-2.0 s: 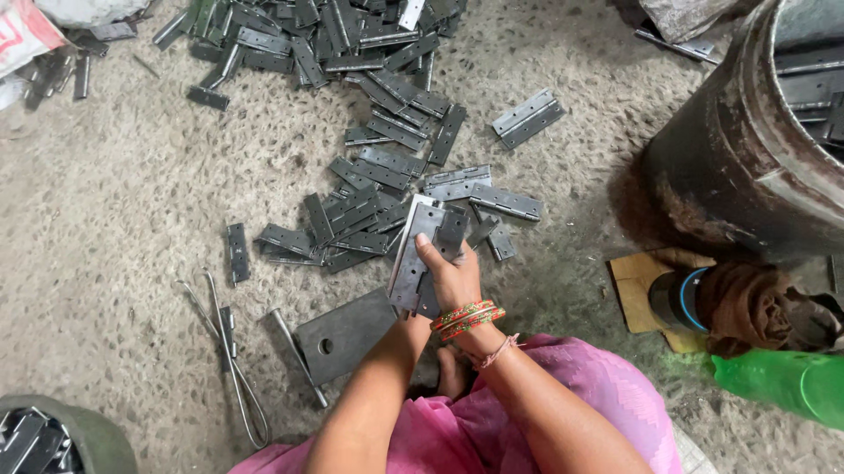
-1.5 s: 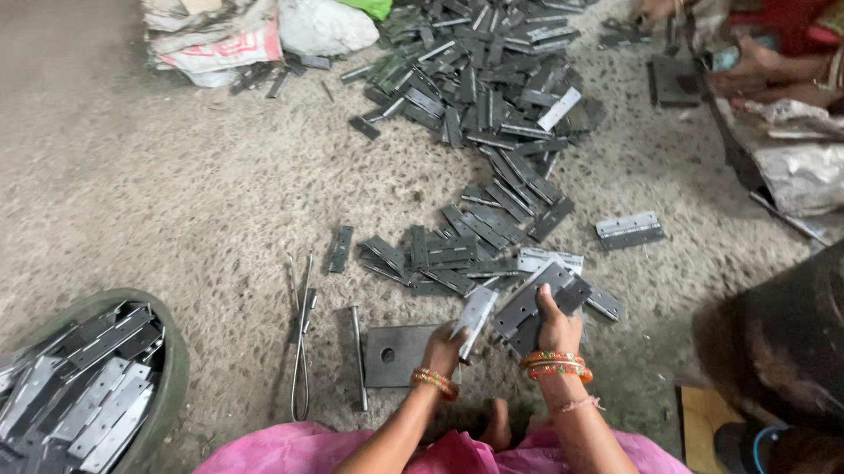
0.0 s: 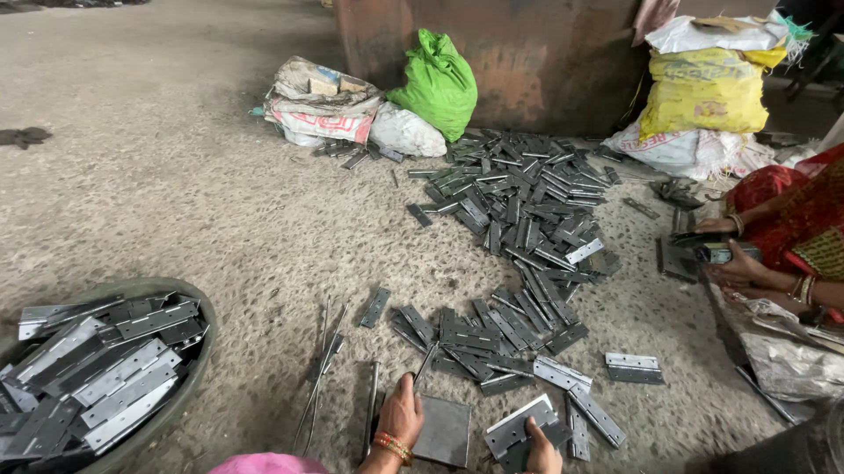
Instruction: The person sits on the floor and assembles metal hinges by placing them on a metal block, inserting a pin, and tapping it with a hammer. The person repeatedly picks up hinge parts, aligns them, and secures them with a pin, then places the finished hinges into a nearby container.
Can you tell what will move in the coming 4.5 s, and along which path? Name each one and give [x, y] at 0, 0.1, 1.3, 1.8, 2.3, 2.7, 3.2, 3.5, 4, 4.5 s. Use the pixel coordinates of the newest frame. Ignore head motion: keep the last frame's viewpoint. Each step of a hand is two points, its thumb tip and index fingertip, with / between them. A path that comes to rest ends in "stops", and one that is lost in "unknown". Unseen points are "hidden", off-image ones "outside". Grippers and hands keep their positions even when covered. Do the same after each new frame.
stack of metal hinges: [524, 432] [527, 422] [495, 417] [496, 419] [501, 441] [518, 429] [510, 420] stops
single steel hinge: [426, 363] [419, 389] [471, 436] [471, 439] [454, 445] [433, 376] [420, 417] [467, 439] [477, 392] [436, 398]
left hand: [415, 393]/[410, 373] [408, 405]/[407, 388] [461, 443]/[461, 440] [460, 447]/[463, 444] [433, 430]/[441, 442] [427, 391]/[427, 388] [419, 433]/[409, 424] [456, 469]/[447, 448] [386, 416]/[379, 415] [386, 443]/[379, 436]
right hand: [531, 406]/[524, 412] [532, 405]/[525, 412] [483, 440]/[489, 443] [479, 446]/[490, 444] [501, 444]/[505, 448] [525, 429]/[536, 426] [529, 436]/[544, 427] [464, 445]/[461, 449] [471, 409]/[486, 382] [441, 412]/[440, 381]

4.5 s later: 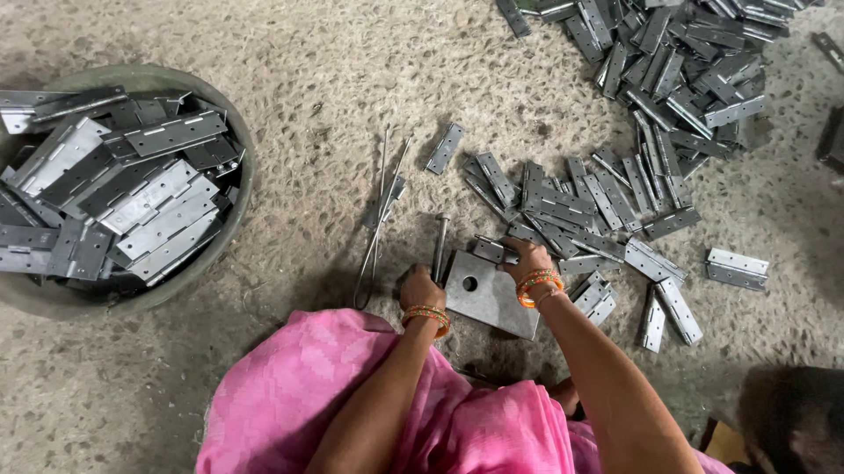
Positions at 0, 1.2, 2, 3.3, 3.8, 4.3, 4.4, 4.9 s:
single steel hinge: [493, 250] [505, 256] [495, 258] [504, 282] [520, 294] [520, 296] [522, 297] [567, 292]
long steel bolt used as a hammer: [438, 258] [515, 211] [453, 237] [491, 280] [492, 304] [489, 303] [486, 293] [415, 258]
left hand: [433, 282]/[426, 274] [480, 245]/[484, 219] [451, 252]/[445, 241] [478, 292]/[461, 297] [465, 310]/[453, 307] [466, 312]/[454, 309] [464, 304]/[450, 303] [418, 263]/[410, 268]
right hand: [496, 265]/[500, 234] [507, 252]/[507, 241] [499, 272]/[512, 252] [502, 296]/[532, 280] [516, 310]/[539, 315] [514, 314]/[536, 324] [518, 308]/[532, 313] [569, 295]/[574, 300]

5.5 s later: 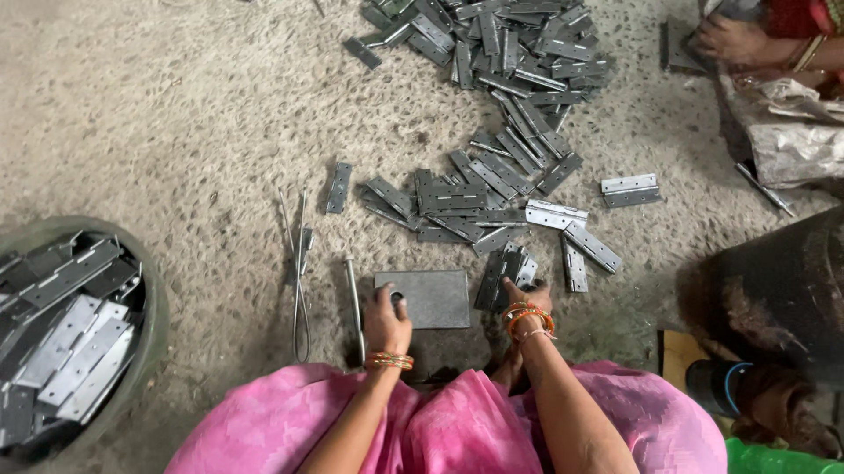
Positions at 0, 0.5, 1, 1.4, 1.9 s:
stack of metal hinges: [518, 270] [511, 270] [505, 267] [500, 276] [450, 288]
left hand: [401, 299]/[390, 280] [488, 289]/[476, 259] [492, 286]/[481, 261] [501, 287]/[486, 276] [426, 297]/[425, 278]
right hand: [502, 275]/[541, 282] [493, 280]/[529, 294] [495, 277]/[519, 276] [499, 274]/[505, 296] [430, 295]/[439, 274]

